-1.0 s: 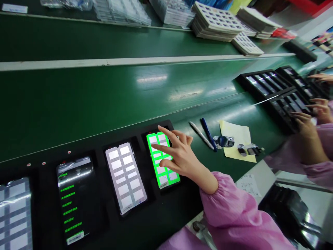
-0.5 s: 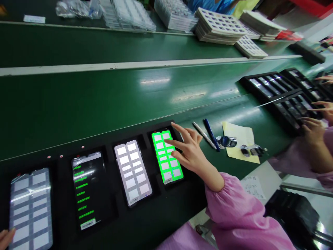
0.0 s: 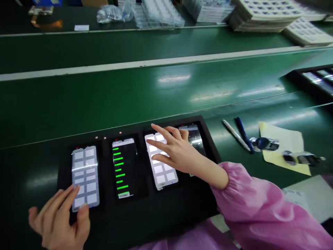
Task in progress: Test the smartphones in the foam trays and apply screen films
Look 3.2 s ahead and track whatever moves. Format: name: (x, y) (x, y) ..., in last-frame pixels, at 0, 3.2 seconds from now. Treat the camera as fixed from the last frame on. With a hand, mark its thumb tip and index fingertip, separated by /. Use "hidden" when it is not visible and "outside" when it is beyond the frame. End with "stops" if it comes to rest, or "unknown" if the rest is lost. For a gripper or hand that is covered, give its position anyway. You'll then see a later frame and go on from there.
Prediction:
right hand: (154, 155)/(150, 141) (157, 174)/(153, 158)

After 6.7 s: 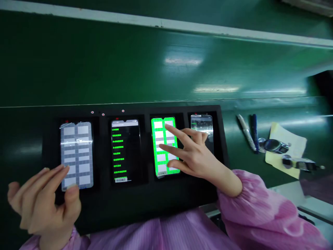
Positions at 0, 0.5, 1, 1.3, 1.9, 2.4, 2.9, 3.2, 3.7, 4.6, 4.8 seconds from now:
right hand: (166, 164)/(162, 147) (163, 157)/(160, 140) (115, 149)/(112, 135) (83, 137)/(83, 126) (102, 134)/(108, 128) (98, 186)/(107, 167) (86, 204)/(97, 182) (75, 201)/(86, 182) (84, 153)/(89, 144) (96, 160)/(100, 146) (95, 191)/(100, 170)

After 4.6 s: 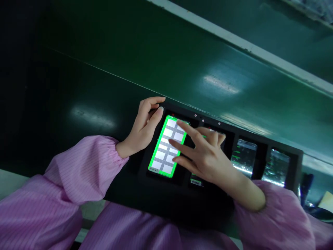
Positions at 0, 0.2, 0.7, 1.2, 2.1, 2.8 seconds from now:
right hand: (173, 156)/(171, 142) (165, 183)/(165, 163) (160, 190)/(161, 170) (182, 179)/(176, 164) (183, 164)/(178, 150) (185, 157)/(178, 144)

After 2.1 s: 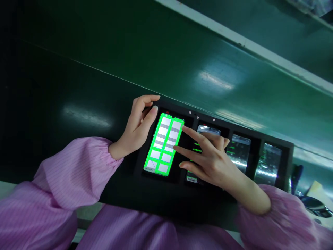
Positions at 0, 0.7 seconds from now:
right hand: (179, 162)/(174, 148) (180, 155)/(174, 142)

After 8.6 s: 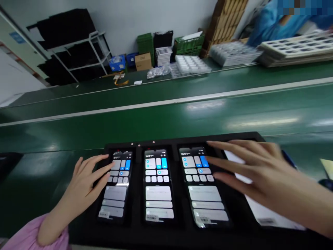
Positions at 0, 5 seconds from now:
left hand: (106, 174)/(115, 164) (168, 153)/(172, 153)
right hand: (222, 172)/(207, 161) (213, 140)/(212, 134)

